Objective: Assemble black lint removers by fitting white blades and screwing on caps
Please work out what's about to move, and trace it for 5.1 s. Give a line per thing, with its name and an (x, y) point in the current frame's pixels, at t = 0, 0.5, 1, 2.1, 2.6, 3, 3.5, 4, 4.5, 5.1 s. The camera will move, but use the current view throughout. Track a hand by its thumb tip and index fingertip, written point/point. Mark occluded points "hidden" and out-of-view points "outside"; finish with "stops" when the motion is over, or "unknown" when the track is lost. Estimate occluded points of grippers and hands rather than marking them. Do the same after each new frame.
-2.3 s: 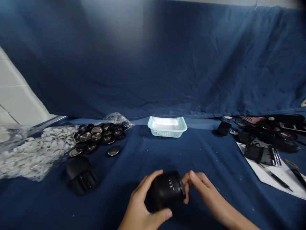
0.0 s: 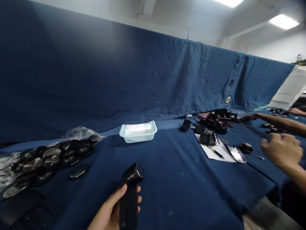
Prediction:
black lint remover body: (129, 199) (133, 203) (133, 210) (119, 198) (104, 186) (98, 195) (97, 194) (74, 203) (77, 207) (86, 184)
black cap with metal mesh: (139, 171) (143, 177) (144, 184) (123, 178) (84, 179) (77, 181) (66, 183) (52, 185) (53, 193) (72, 189)
left hand: (130, 187)/(134, 186) (133, 189)/(137, 188) (134, 193)/(140, 191) (120, 187)/(126, 177) (98, 180)/(107, 176) (87, 182)/(98, 177) (89, 182)/(99, 180) (72, 200)/(88, 175) (84, 199)/(89, 179) (93, 195)/(94, 178)

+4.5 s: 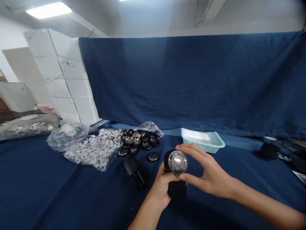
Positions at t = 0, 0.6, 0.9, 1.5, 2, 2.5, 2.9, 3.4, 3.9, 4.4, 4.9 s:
black lint remover body: (176, 180) (173, 165) (176, 166) (171, 163) (175, 184) (180, 188) (170, 172) (175, 181) (151, 171) (162, 176) (177, 182)
black cap with metal mesh: (178, 162) (184, 164) (187, 166) (182, 161) (182, 164) (196, 168) (191, 164) stops
left hand: (182, 176)/(179, 161) (179, 176)/(178, 162) (181, 179)/(180, 163) (173, 173)/(170, 159) (179, 176)/(183, 175) (182, 180)/(191, 183) (169, 160)/(173, 158) (158, 157)/(191, 171) (144, 153)/(165, 148) (150, 153)/(177, 153) (174, 158)/(196, 174)
right hand: (181, 175)/(176, 149) (184, 173)/(177, 153) (189, 175)/(182, 155) (183, 166)/(177, 151) (185, 174)/(176, 160) (205, 176)/(189, 171) (191, 169)/(192, 161) (157, 144)/(155, 135) (107, 149)/(107, 144) (117, 139)/(119, 136) (211, 150)/(205, 152)

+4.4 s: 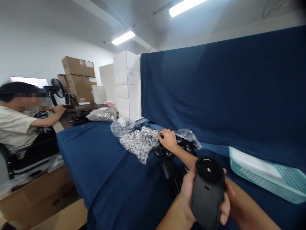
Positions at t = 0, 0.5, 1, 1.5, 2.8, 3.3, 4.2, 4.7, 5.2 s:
black lint remover body: (208, 192) (230, 209) outside outside outside outside outside outside outside
white rotary blade: hidden (280, 186) outside outside outside outside outside outside outside
left hand: (194, 161)/(231, 173) (226, 178)/(263, 213) outside (293, 227)/outside outside outside outside outside outside
right hand: (158, 136)/(159, 134) (299, 191)/(282, 189) outside outside outside outside outside outside outside

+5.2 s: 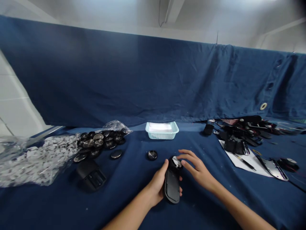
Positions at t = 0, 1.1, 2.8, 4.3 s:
right hand: (183, 162)/(177, 159) (183, 167)/(176, 159) (256, 145)/(262, 151) (182, 162)/(176, 159)

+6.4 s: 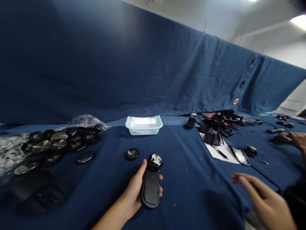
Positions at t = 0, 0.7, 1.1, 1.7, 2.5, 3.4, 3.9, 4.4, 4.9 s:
black lint remover body: (152, 183) (153, 187) (151, 183) (153, 181) (155, 181) (153, 183) (151, 182) (127, 170) (100, 159)
white rotary blade: (156, 160) (158, 163) (155, 158) (156, 158) (159, 160) (158, 161) (155, 160) (128, 146) (97, 143)
left hand: (148, 161)/(162, 176) (146, 161)/(163, 177) (145, 160)/(162, 178) (147, 160)/(161, 178) (149, 160)/(162, 175) (146, 160)/(163, 180) (145, 160)/(161, 178) (123, 153)/(138, 154) (95, 150)/(106, 145)

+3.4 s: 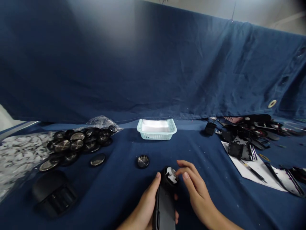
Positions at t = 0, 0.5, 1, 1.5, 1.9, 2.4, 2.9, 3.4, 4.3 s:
black lint remover body: (165, 203) (163, 201) (137, 184) (111, 165) (125, 172) (137, 175) (144, 178) stops
white rotary blade: (172, 175) (169, 173) (138, 155) (108, 147) (128, 150) (134, 152) (141, 153) (137, 156) (136, 158)
left hand: (158, 172)/(178, 200) (157, 171)/(176, 197) (134, 161)/(149, 166) (106, 154)/(117, 150) (121, 154)/(135, 157) (126, 156)/(136, 157) (132, 160)/(134, 155) (135, 168)/(139, 157) (128, 163)/(134, 156)
right hand: (183, 173)/(175, 176) (179, 175)/(171, 171) (167, 171)/(162, 170) (140, 174)/(136, 164) (143, 167)/(140, 157) (140, 167)/(140, 154) (143, 166)/(142, 156) (144, 164)/(143, 154) (142, 166)/(140, 157)

